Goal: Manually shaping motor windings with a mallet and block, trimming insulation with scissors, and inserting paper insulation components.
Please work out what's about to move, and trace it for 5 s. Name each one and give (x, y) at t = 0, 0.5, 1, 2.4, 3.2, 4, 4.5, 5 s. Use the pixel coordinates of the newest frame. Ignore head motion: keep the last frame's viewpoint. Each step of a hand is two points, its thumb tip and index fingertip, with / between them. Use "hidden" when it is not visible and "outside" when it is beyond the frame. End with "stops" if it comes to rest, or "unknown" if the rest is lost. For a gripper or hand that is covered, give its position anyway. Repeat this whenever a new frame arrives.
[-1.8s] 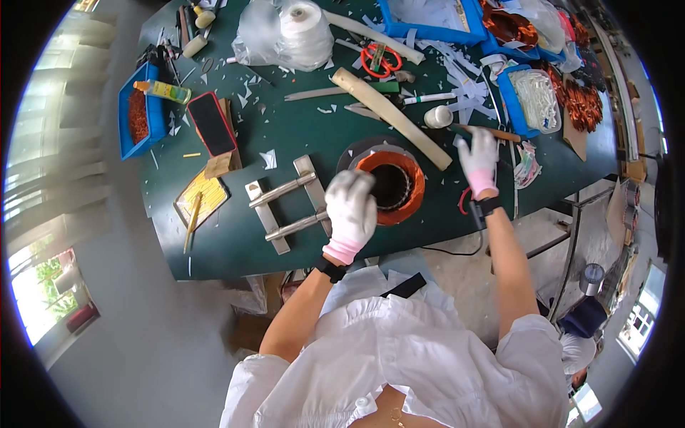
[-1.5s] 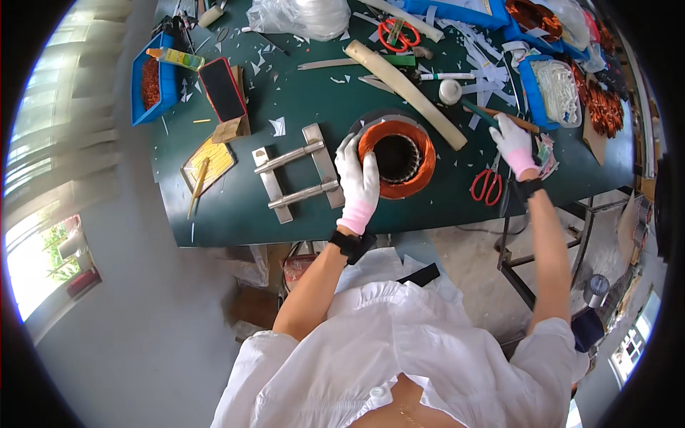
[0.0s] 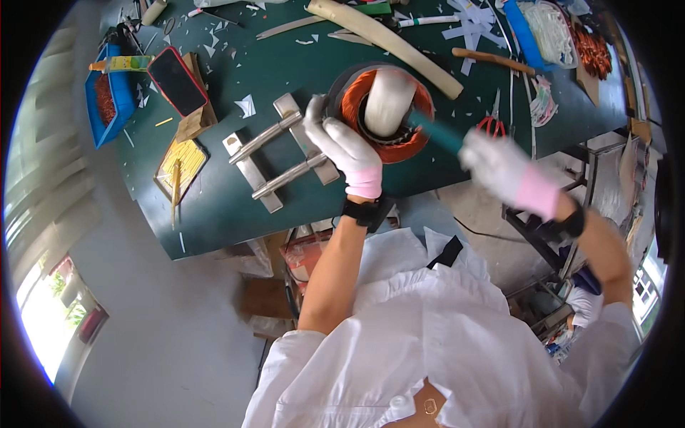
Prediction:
white mallet with teal handle: (426, 126) (540, 33) (427, 141) (430, 151) (440, 115) (463, 87) (512, 99) (502, 76)
left hand: (326, 122)/(318, 100) (329, 118)/(319, 97) (321, 117)/(315, 98) (314, 127)/(317, 107) (303, 124)/(305, 107) (305, 117)/(309, 103) (325, 115)/(332, 103) (342, 125)/(341, 109)
right hand: (470, 148)/(474, 150) (519, 89)/(510, 100) (475, 148)/(477, 159) (472, 168)/(470, 173) (471, 150)/(472, 165) (487, 130)/(492, 149) (488, 164)/(483, 170) (505, 92)/(503, 103)

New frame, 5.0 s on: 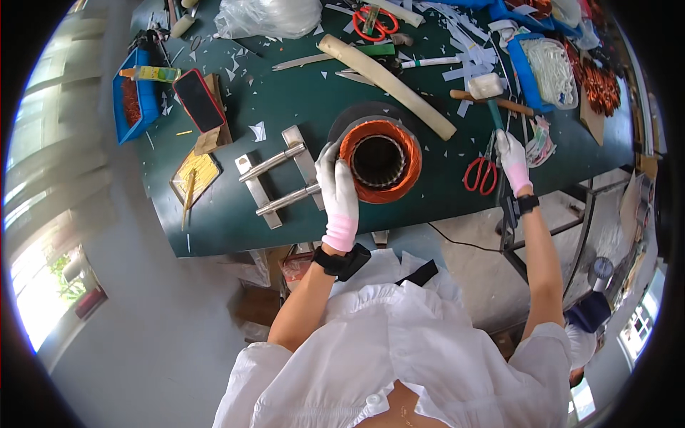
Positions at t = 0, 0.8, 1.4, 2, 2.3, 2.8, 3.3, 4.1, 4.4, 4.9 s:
copper-wound stator on round base: (378, 159) (363, 154) (363, 156) (361, 151) (361, 148) (361, 151) (363, 152) (364, 155) (369, 152) (373, 157)
white mallet with teal handle: (496, 116) (490, 89) stops
long thick pale shaping stick: (391, 83) (471, 112) (443, 125) (465, 119) (466, 108) (447, 132) (429, 146) (468, 106) (459, 107) (425, 144)
left hand: (336, 161)/(337, 146) (381, 149)/(370, 145) (385, 160)/(379, 152) (379, 148)/(373, 141) (386, 152)/(379, 140) (385, 151)/(380, 145) (385, 160)/(386, 146) (375, 158)/(377, 148) (392, 162)/(394, 147) (348, 149)/(345, 133)
right hand: (497, 132)/(496, 141) (457, 142)/(456, 127) (447, 153)/(451, 142) (456, 143)/(461, 130) (458, 134)/(459, 125) (452, 153)/(455, 136) (431, 170)/(435, 151) (463, 135)/(464, 121) (464, 129)/(465, 114) (435, 172)/(435, 157)

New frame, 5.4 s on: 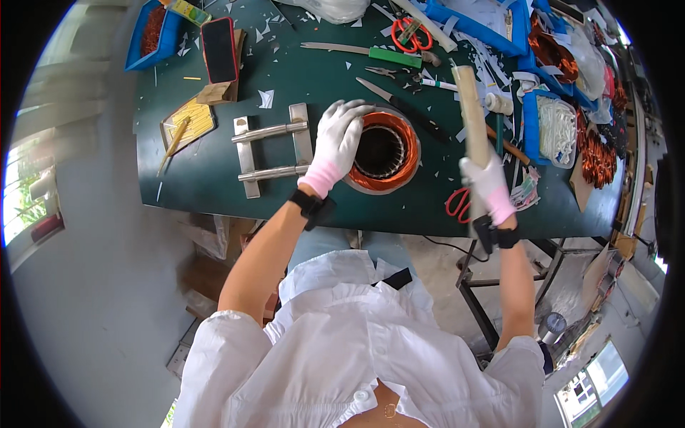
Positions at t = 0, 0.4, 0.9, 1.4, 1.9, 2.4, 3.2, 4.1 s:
white mallet with teal handle: (500, 129) (500, 129) (500, 129) (500, 129) (500, 129) (500, 129) (500, 129) (511, 140)
long thick pale shaping stick: (476, 142) (458, 142) (470, 154) (443, 153) (445, 156) (469, 148) (423, 88) (423, 88)
left hand: (353, 118)/(365, 107) (357, 149)/(341, 118) (407, 176)/(390, 171) (407, 180)/(394, 163) (397, 178)/(397, 161) (402, 181)/(395, 165) (314, 217)/(301, 192) (348, 149)/(333, 112)
right hand: (462, 160)/(465, 150) (453, 164)/(465, 147) (445, 168)/(461, 157) (439, 175)/(452, 161) (438, 176)/(455, 163) (463, 161)/(461, 155) (451, 105)/(458, 87) (520, 170)/(514, 162)

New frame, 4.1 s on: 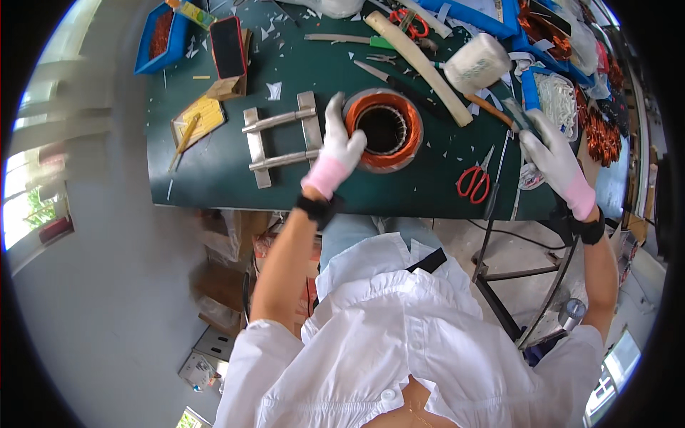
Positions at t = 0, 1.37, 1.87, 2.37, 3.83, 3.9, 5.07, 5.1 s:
copper-wound stator on round base: (382, 129) (392, 122) (379, 130) (383, 127) (393, 134) (403, 133) (404, 140) (404, 141)
white mallet with teal handle: (508, 102) (420, 146) (464, 129) (505, 114) hidden hidden (496, 131) (496, 131)
steel two-roller stand: (284, 139) (284, 139) (284, 139) (284, 139) (284, 139) (284, 139) (215, 171) (208, 171)
left hand: (355, 134)/(337, 99) (363, 123)/(368, 113) (356, 137)/(358, 124) (359, 133)/(362, 123) (370, 136)/(377, 121) (366, 138)/(372, 122) (217, 195)/(211, 183) (220, 189)/(213, 175)
right hand: (523, 133)/(516, 127) (450, 173)/(458, 173) (466, 64)/(472, 75) (468, 84)/(476, 81) (482, 111)/(489, 110) (477, 120)/(481, 113) (431, 119)/(426, 116) (430, 119)/(425, 117)

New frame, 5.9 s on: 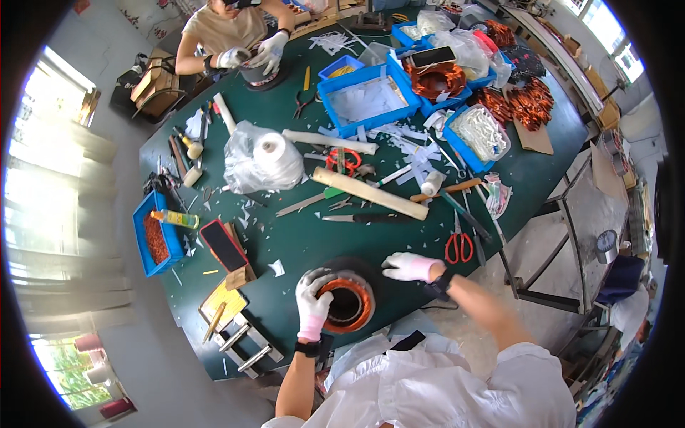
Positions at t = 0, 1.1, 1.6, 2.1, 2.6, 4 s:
bunch of white insulation paper strips: hidden (394, 63) (399, 57) (395, 55) (414, 110) (386, 286)
left hand: (326, 298)/(330, 279) (327, 307)/(318, 301) (328, 307)/(321, 303) (329, 302)/(324, 296) (390, 254)/(365, 232) (400, 286)/(398, 273)
right hand: (385, 271)/(385, 263) (389, 68)/(391, 66) (393, 63)/(399, 63) (401, 56)/(404, 51) (429, 112)/(427, 107) (429, 289)/(425, 286)

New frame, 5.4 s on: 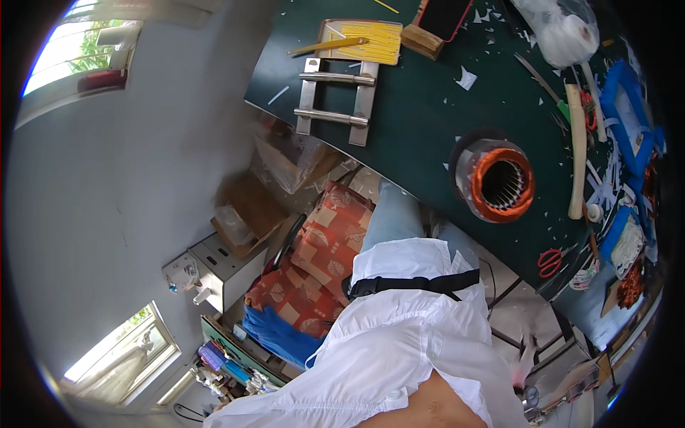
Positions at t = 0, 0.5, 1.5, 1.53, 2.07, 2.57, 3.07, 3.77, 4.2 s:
black-handled knife: hidden hidden (487, 291) (491, 295) (487, 328) (511, 287) (537, 222) (542, 209) (546, 198)
bunch of white insulation paper strips: hidden (286, 219) (337, 182) (338, 185) (426, 132) (443, 126) (432, 128) (432, 128) (432, 115)
left hand: (261, 366)/(259, 368) (290, 227)/(282, 221) (331, 193)/(325, 185) (333, 197)/(329, 188) (418, 150)/(430, 124) (433, 134)/(445, 99) (463, 211)/(489, 187) (423, 155)/(430, 129) (424, 114)/(426, 109)
right hand: (521, 347)/(529, 337) (458, 339)/(462, 333) (477, 295)/(487, 298) (480, 299)/(488, 300) (496, 322)/(510, 316) unknown

